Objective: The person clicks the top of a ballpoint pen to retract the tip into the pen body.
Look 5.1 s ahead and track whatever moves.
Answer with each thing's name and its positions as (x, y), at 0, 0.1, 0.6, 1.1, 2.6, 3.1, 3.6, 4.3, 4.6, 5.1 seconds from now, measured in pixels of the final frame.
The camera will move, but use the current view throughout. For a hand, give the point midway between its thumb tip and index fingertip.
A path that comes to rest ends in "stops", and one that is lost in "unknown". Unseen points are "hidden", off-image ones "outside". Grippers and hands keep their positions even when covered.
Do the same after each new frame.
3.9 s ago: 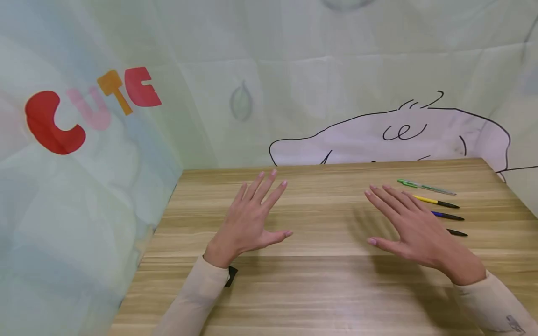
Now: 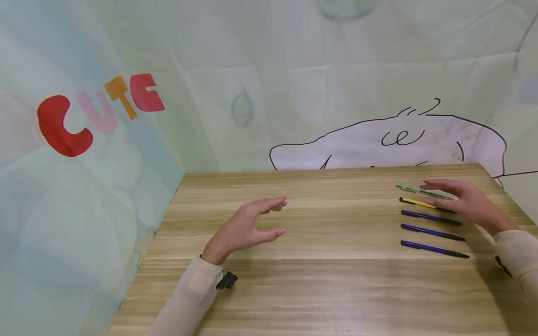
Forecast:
right hand: (412, 190) (413, 190) (413, 190) (411, 189) (412, 190) (415, 188) (409, 184) (401, 185) (396, 186) (385, 191)

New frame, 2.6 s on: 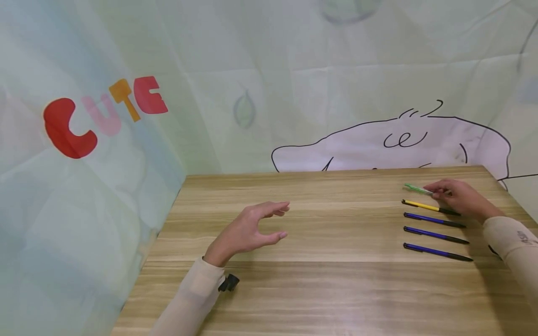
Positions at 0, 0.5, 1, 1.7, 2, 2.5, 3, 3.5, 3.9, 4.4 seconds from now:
green and clear ballpoint pen: (430, 193) (432, 191) (430, 188) (420, 188) (413, 188) (406, 195) (394, 199) (382, 203) (377, 207) (368, 210)
left hand: (278, 219) (278, 218) (277, 217) (277, 214) (277, 212) (278, 211) (281, 210) (286, 208) (288, 207) (296, 204)
right hand: (415, 192) (418, 190) (411, 186) (404, 187) (398, 187) (387, 193) (378, 195) (369, 198) (362, 200) (352, 203)

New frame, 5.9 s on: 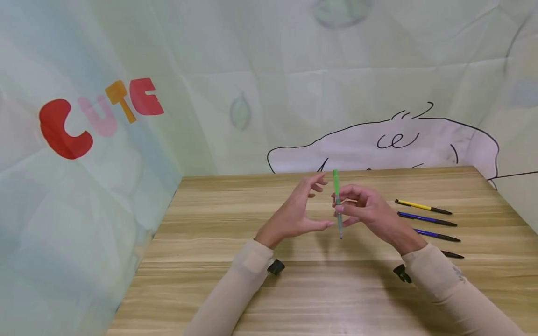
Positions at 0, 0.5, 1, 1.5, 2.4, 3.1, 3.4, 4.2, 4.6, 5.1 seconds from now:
green and clear ballpoint pen: (338, 203) (332, 206) (330, 208) (329, 209) (329, 207) (331, 208) (337, 208) (351, 205) (365, 202) (378, 200)
left hand: (319, 198) (319, 196) (321, 199) (321, 199) (320, 199) (319, 198) (317, 199) (294, 208) (283, 209) (274, 212)
right hand: (324, 203) (318, 207) (316, 208) (315, 207) (315, 205) (317, 208) (323, 208) (338, 205) (351, 202) (364, 198)

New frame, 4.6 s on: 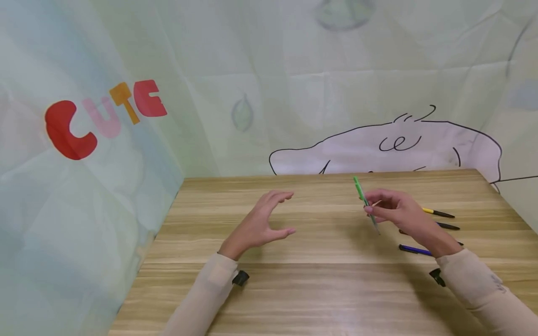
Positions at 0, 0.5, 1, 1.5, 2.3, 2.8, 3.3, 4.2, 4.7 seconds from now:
green and clear ballpoint pen: (367, 204) (381, 202) (394, 199) (405, 197) (418, 198) (422, 200) (425, 200) (410, 197) (410, 197)
left hand: (285, 211) (275, 214) (270, 215) (266, 216) (261, 220) (257, 222) stops
right hand: (353, 205) (366, 201) (378, 197) (389, 194) (401, 195) (406, 198) (406, 199) (407, 196) (406, 204)

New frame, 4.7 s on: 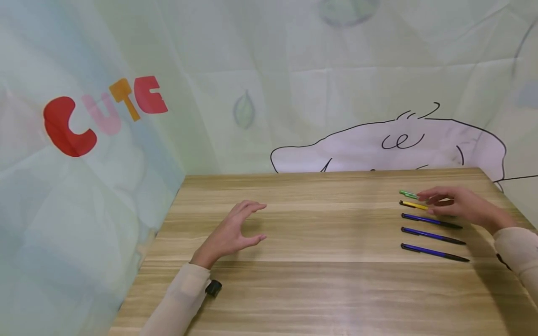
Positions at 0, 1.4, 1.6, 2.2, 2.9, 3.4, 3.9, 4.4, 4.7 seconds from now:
yellow and black ballpoint pen: (422, 207) (425, 207) (424, 206) (421, 200) (405, 197) (393, 199) (383, 201) (375, 201) (370, 202)
left hand: (257, 221) (260, 219) (260, 219) (265, 216) (272, 210) (278, 206) (286, 204) (294, 201) (299, 200)
right hand: (408, 202) (409, 207) (408, 206) (405, 200) (389, 195) (378, 198) (368, 200) (361, 199) (357, 200)

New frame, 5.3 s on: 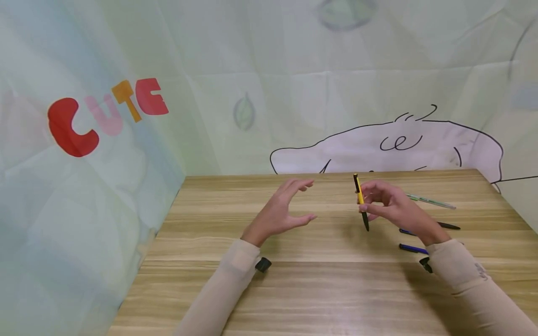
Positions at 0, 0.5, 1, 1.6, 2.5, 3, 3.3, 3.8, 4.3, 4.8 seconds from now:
yellow and black ballpoint pen: (361, 203) (353, 201) (345, 201) (341, 201) (335, 203) stops
left hand: (304, 198) (310, 196) (316, 194) (322, 194) stops
right hand: (349, 200) (340, 199) (332, 198) (328, 198) (322, 200) stops

